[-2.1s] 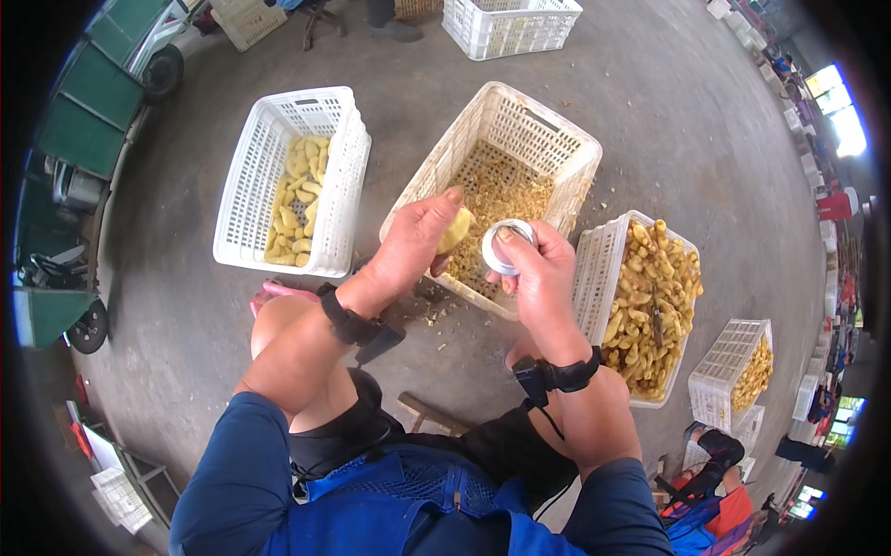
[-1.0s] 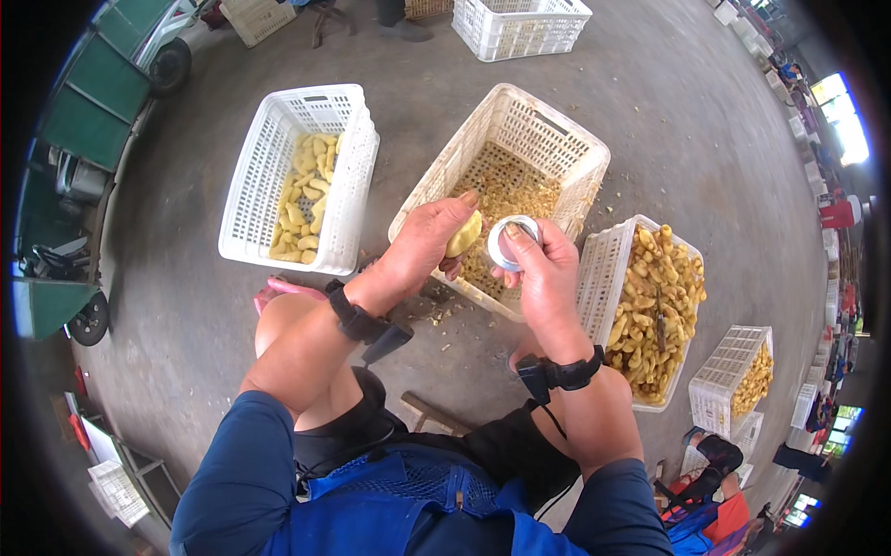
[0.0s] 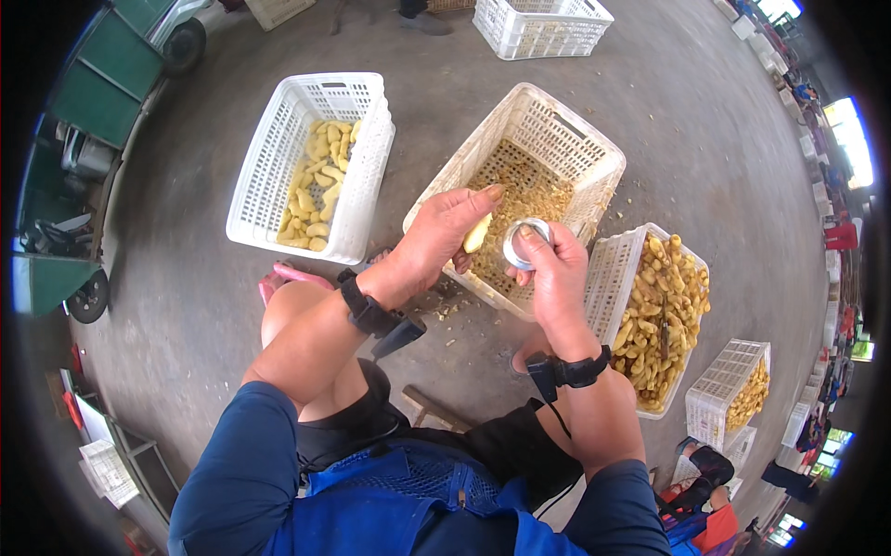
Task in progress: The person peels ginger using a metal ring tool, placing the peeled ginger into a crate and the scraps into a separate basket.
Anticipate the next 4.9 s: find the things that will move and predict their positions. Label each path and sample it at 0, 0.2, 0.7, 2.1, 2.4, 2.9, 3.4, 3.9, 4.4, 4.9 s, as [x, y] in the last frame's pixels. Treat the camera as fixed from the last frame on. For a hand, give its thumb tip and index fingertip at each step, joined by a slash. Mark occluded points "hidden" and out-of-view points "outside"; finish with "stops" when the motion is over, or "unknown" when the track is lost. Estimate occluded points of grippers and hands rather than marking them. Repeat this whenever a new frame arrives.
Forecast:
metal ring peeler: [528, 243] [526, 241] [520, 235] [539, 230] [536, 230] [540, 230] [541, 227] [605, 236] [713, 342] [616, 356]
small pale ginger piece: [477, 232] [477, 230] [482, 230] [506, 214] [498, 210] [451, 195] hidden hidden hidden hidden
left hand: [491, 191]/[488, 225] [488, 189]/[481, 219] [488, 194]/[477, 213] [506, 231]/[509, 220] [500, 232]/[500, 210] [452, 209]/[444, 194] [420, 211]/[422, 221] [475, 237]/[471, 238] [415, 199]/[421, 207] [422, 196]/[424, 205]
right hand: [524, 230]/[521, 241] [527, 227]/[522, 237] [521, 227]/[520, 234] [548, 219]/[534, 218] [540, 220]/[530, 222] [538, 221]/[532, 223] [536, 219]/[531, 221] [610, 225]/[600, 232] [713, 335]/[711, 328] [618, 351]/[613, 352]

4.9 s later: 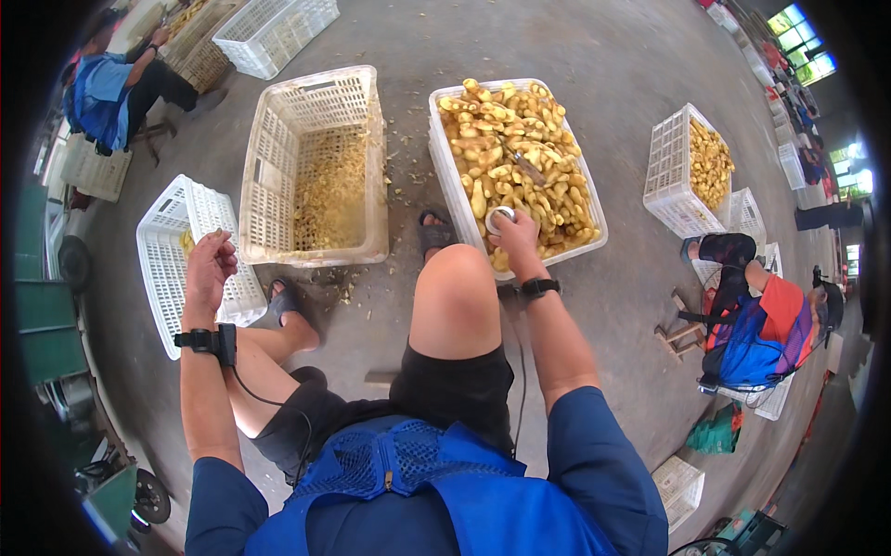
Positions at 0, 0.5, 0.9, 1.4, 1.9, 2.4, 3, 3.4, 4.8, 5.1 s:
metal ring peeler: [500, 220] [495, 199] [495, 205] [485, 207] [487, 207] [489, 211] [396, 167] [235, 198] [229, 200] [258, 158]
forked ginger piece with brown patch: hidden hidden hidden hidden hidden hidden [384, 157] [244, 186] [260, 227] [236, 223]
left hand: [216, 232]/[224, 236] [229, 235]/[237, 236] [230, 234]/[238, 235] [231, 233]/[240, 235] [234, 234]/[242, 235] [240, 231]/[247, 236] [288, 204]/[315, 199] [229, 178]/[249, 172] [244, 201]/[265, 212] [225, 209]/[242, 216]
right hand: [495, 215]/[495, 218] [493, 197]/[494, 194] [491, 201]/[494, 203] [481, 205]/[482, 208] [485, 205]/[488, 211] [487, 209]/[492, 214] [413, 164]/[408, 165] [254, 188]/[266, 191] [250, 201]/[252, 193] [270, 164]/[281, 164]

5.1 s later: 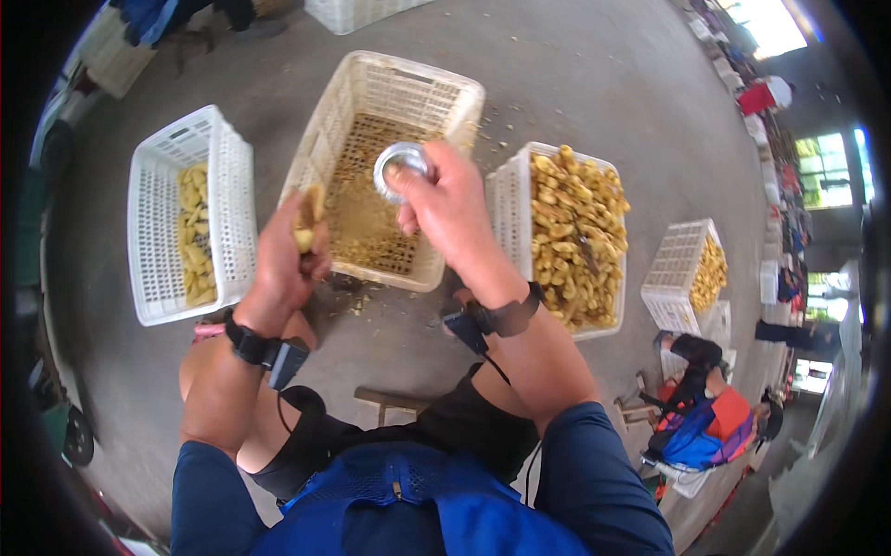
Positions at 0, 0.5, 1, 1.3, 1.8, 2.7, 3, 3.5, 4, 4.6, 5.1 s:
metal ring peeler: [402, 171] [554, 237] [545, 232] stops
forked ginger piece with brown patch: [308, 218] [347, 210] [361, 206] [354, 205] [349, 202] [306, 196] [304, 196] [305, 201] [297, 211] [330, 240] [332, 206]
curved-blade knife: [586, 249] [588, 245] [591, 241] [581, 237] [482, 186] [333, 213] [331, 214] [334, 205] [362, 185] [355, 185] [372, 183]
left hand: [297, 194]/[318, 214] [335, 185]/[361, 208] [352, 183]/[375, 204] [347, 183]/[371, 203] [334, 177]/[364, 205] [285, 184]/[305, 193] [282, 182]/[301, 191] [283, 183]/[299, 198] [279, 194]/[298, 212] [324, 213]/[341, 237] [297, 185]/[336, 197]
right hand: [397, 176]/[408, 182] [550, 231]/[555, 233] [587, 260]/[596, 259] [580, 251]/[590, 252] [483, 206]/[481, 192] [358, 242]/[362, 224] [355, 242]/[358, 222] [358, 229]/[360, 209] [372, 210]/[382, 201] [356, 211]/[362, 212] [363, 207]/[367, 213]

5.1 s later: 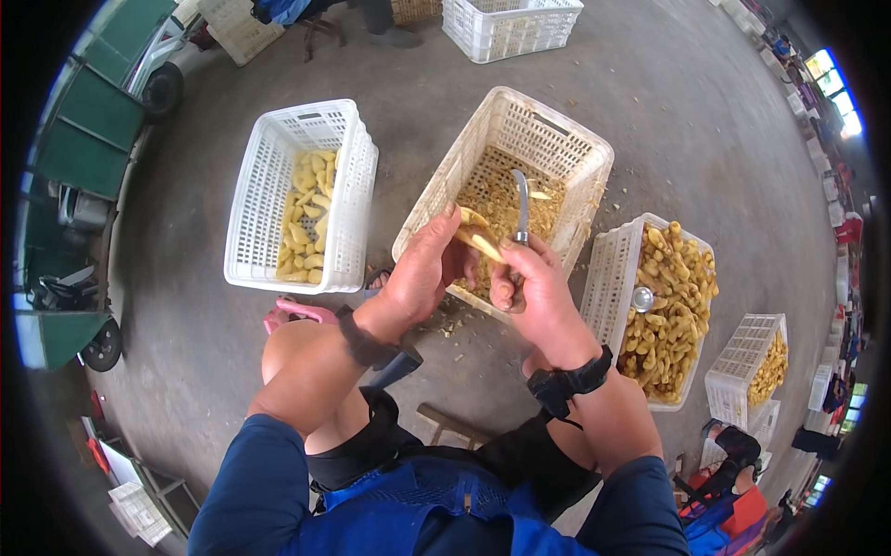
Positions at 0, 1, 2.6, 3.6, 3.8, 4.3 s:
forked ginger piece with brown patch: [476, 235] [437, 237] [451, 256] [461, 265] [449, 259] [448, 248]
curved-blade knife: [522, 225] [468, 258] [477, 252] [488, 234] [521, 216] [487, 262]
left hand: [448, 207]/[481, 227] [415, 192]/[452, 217] [434, 215]/[458, 242] [448, 229]/[467, 256] [440, 220]/[462, 248] [437, 207]/[463, 236]
right hand: [505, 244]/[505, 249] [480, 284]/[489, 272] [495, 276]/[507, 272] [512, 262]/[518, 260] [525, 243]/[538, 242] [501, 256]/[483, 279]

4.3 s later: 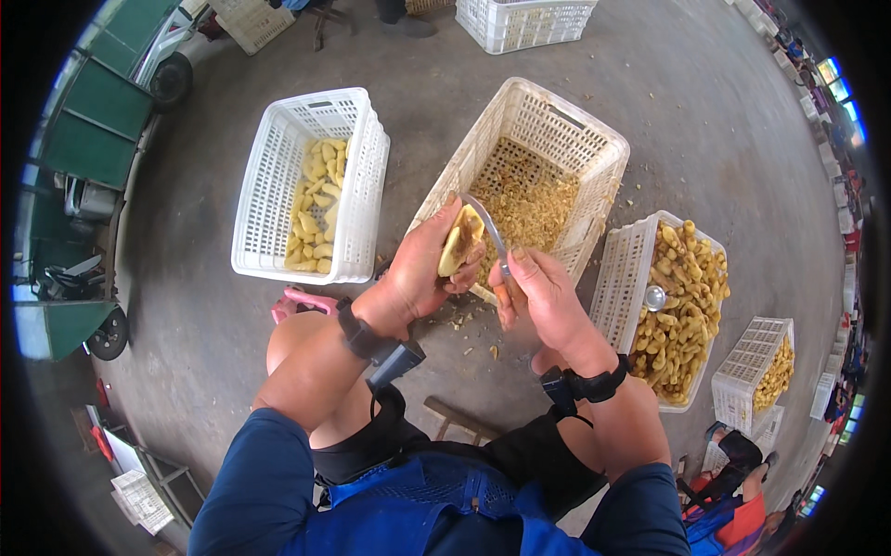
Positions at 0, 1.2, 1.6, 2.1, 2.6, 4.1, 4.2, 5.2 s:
forked ginger piece with brown patch: [461, 240] [475, 241] [474, 241] [481, 227] [480, 230] [472, 214] [472, 212] [478, 231]
curved-blade knife: [501, 256] [498, 253] [497, 252] [504, 238] [498, 242] [517, 234] [517, 234] [492, 234]
left hand: [451, 198]/[477, 229] [459, 207]/[499, 220] [458, 203]/[492, 230] [497, 227]/[506, 238] [499, 239]/[497, 237] [484, 232]/[498, 220] [479, 229]/[494, 223] [497, 247]/[496, 235]
right hand: [516, 250]/[496, 274] [503, 247]/[490, 257] [503, 245]/[491, 259] [507, 243]/[494, 254] [508, 250]/[493, 251] [528, 235]/[513, 253] [527, 237]/[512, 254] [500, 253]/[488, 254]

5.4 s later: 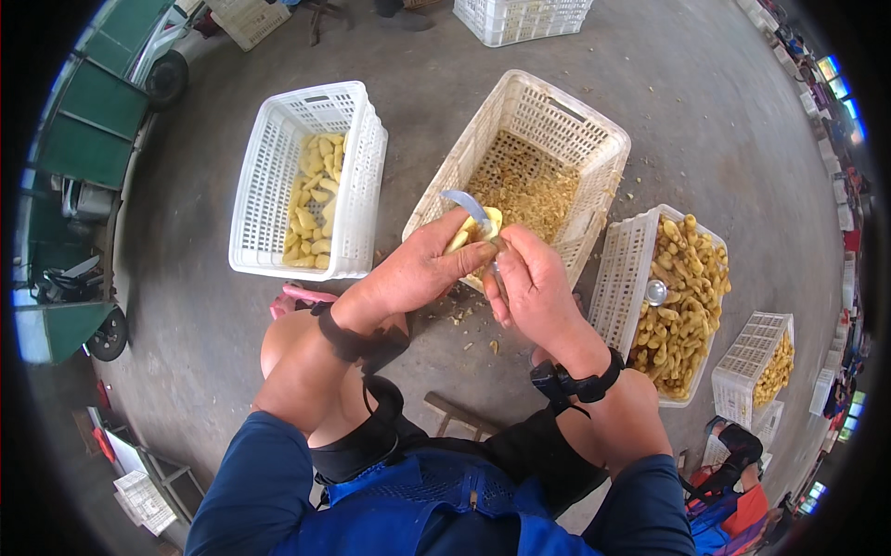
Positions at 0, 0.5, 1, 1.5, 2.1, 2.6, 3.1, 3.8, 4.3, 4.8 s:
forked ginger piece with brown patch: [477, 228] [478, 226] [475, 223] [478, 223] [477, 215] [480, 216] [481, 216] [478, 210] [472, 231] [462, 233]
curved-blade knife: [487, 232] [476, 251] [501, 238] [494, 228] [473, 240] [474, 242] [471, 249] [478, 245] [483, 247] [475, 253]
left hand: [494, 242]/[493, 235] [487, 249]/[493, 245] [489, 236]/[497, 228] [492, 238]/[498, 215] [487, 233]/[492, 239] [455, 211]/[494, 208] [476, 208]/[495, 218] [456, 211]/[485, 196] [451, 204]/[486, 216] [444, 204]/[474, 231]
right hand: [498, 251]/[487, 254] [493, 254]/[475, 262] [508, 241]/[492, 248] [499, 245]/[488, 247] [487, 247]/[473, 261] [490, 243]/[481, 270] [486, 248]/[475, 274] [497, 238]/[476, 269] [503, 240]/[482, 271] [495, 244]/[476, 276]

